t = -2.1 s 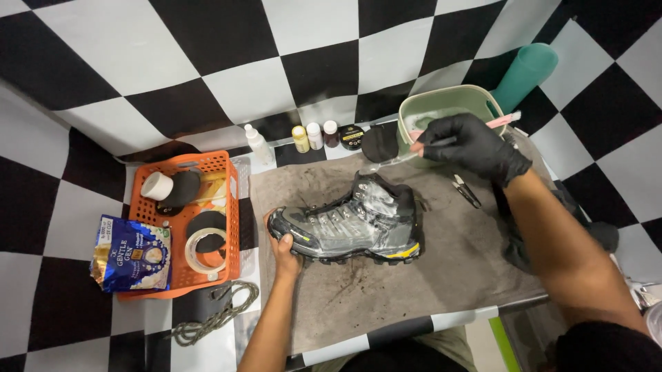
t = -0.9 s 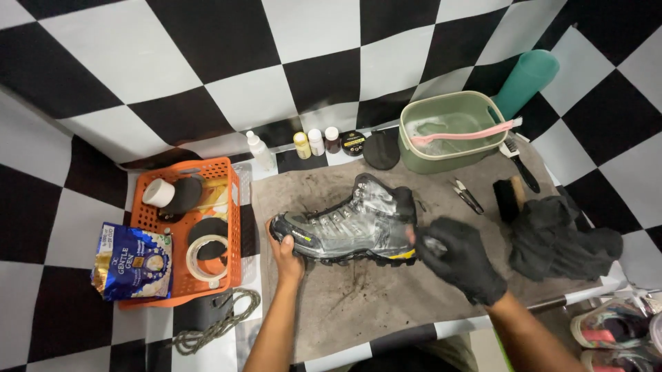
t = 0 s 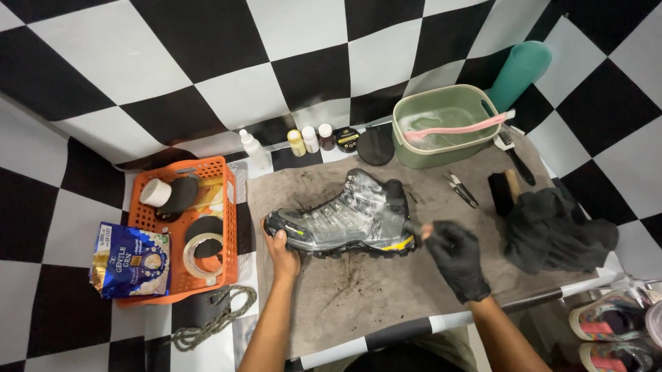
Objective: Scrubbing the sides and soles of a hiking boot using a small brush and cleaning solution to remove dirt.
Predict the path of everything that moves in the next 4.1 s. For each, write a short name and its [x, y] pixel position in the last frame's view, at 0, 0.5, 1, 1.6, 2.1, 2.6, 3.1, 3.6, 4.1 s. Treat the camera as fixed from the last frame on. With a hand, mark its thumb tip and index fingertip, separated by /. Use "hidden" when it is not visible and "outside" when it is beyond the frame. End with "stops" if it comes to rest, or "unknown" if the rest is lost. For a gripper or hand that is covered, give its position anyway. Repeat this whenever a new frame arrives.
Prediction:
small clear toothbrush: [422, 232] [417, 240] [430, 236] [414, 244] [409, 231] [385, 244] [384, 256] [402, 247] [454, 132]
right hand: [427, 230]/[429, 221] [429, 232]/[431, 225] [429, 243]/[435, 234] [422, 242]/[424, 233] [410, 237]/[414, 230] [389, 252]/[391, 243] [400, 257]/[401, 252] [410, 248]/[413, 241] [460, 134]/[467, 133]

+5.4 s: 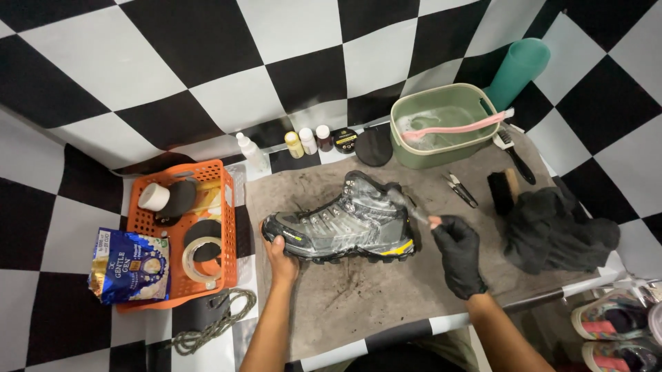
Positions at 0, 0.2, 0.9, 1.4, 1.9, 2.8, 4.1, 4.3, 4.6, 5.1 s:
small clear toothbrush: [424, 216] [425, 219] [424, 222] [422, 210] [410, 214] [430, 204] [436, 207] [436, 207] [435, 223] [439, 221]
right hand: [432, 220]/[435, 213] [431, 224]/[433, 218] [432, 226]/[432, 220] [426, 219]/[429, 213] [417, 214]/[423, 208] [436, 210]/[438, 207] [441, 211]/[445, 205] [442, 211]/[446, 206] [441, 219]/[445, 214] [444, 223]/[448, 218]

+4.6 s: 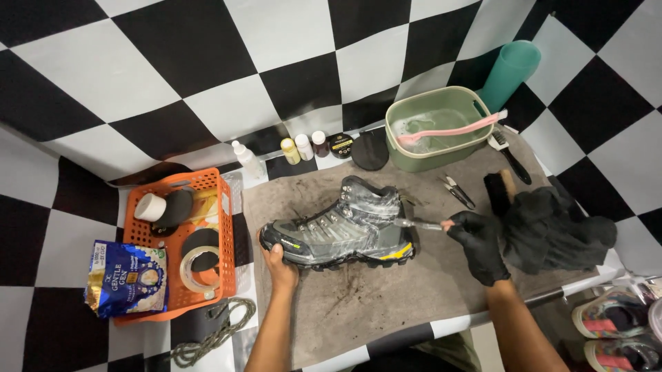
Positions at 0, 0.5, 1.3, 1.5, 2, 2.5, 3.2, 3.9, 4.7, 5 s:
small clear toothbrush: [433, 226] [438, 223] [427, 232] [422, 232] [411, 248] [403, 233] [417, 200] [424, 214] [430, 227] [428, 238]
right hand: [439, 222]/[443, 217] [443, 226]/[447, 220] [430, 237]/[434, 230] [427, 238]/[432, 232] [420, 240]/[424, 237] [409, 232]/[411, 226] [422, 193]/[425, 196] [446, 116]/[445, 110] [439, 232]/[440, 226] [435, 233]/[438, 230]

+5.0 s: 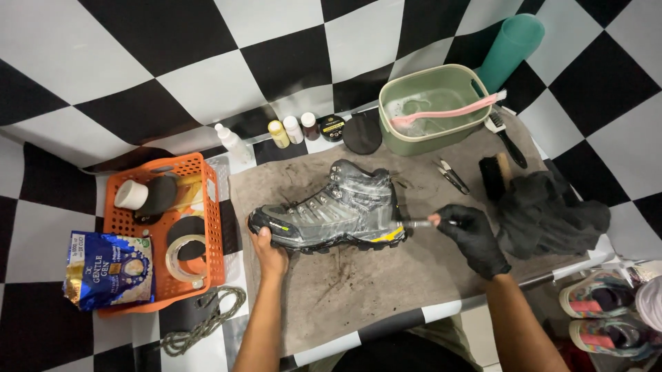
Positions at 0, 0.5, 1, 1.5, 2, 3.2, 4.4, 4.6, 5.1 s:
small clear toothbrush: [422, 223] [429, 224] [425, 217] [416, 228] [432, 214] [421, 209] [412, 213] [429, 215] [425, 209]
right hand: [429, 218]/[432, 214] [436, 212]/[440, 214] [426, 221]/[429, 218] [419, 228]/[422, 224] [439, 217]/[443, 214] [429, 214]/[434, 207] [416, 213]/[423, 204] [436, 218]/[443, 210] [431, 209]/[437, 202]

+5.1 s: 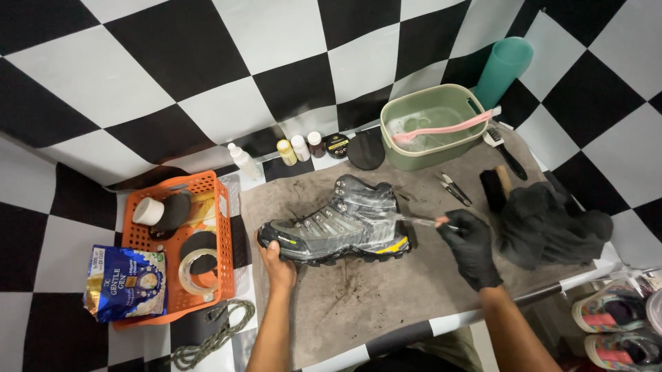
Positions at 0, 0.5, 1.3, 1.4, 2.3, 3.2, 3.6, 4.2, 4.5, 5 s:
grey and black hiking boot: [339, 226] [340, 228] [340, 231] [341, 232] [341, 232] [338, 236] [331, 216] [328, 229] stops
small clear toothbrush: [428, 222] [405, 215] [436, 207] [438, 210] [432, 181] [457, 168] [428, 214] [386, 228] [373, 249] [372, 225]
left hand: [274, 241]/[263, 223] [275, 243]/[263, 224] [274, 243]/[264, 223] [274, 243]/[264, 223] [274, 243]/[263, 224] [298, 279]/[264, 248] [351, 270]/[298, 267] [335, 311]/[292, 276] [337, 324]/[294, 284] [325, 319]/[291, 283]
right hand: [434, 222]/[439, 215] [407, 217]/[414, 210] [440, 208]/[446, 204] [444, 210]/[449, 205] [439, 181]/[445, 181] [483, 174]/[468, 167] [455, 222]/[440, 211] [402, 238]/[394, 226] [386, 251]/[373, 244] [386, 241]/[378, 230]

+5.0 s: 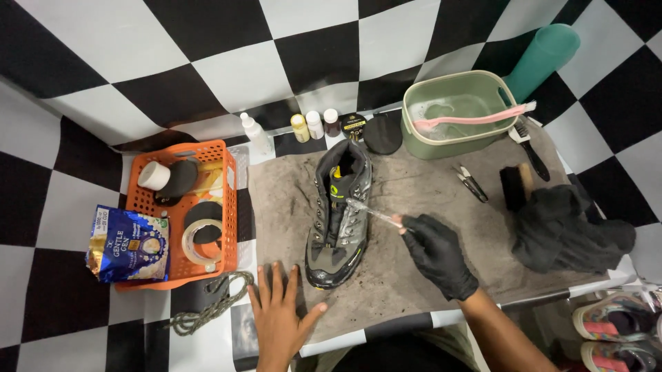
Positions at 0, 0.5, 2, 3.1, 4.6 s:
small clear toothbrush: [386, 217] [394, 206] [381, 251] [475, 132] [376, 263]
left hand: [326, 305]/[294, 266] [328, 296]/[297, 260] outside [338, 310]/[296, 236] [338, 293]/[306, 241]
right hand: [399, 235]/[391, 222] [412, 221]/[401, 212] [399, 259]/[390, 249] [485, 136]/[480, 149] [388, 264]/[381, 252]

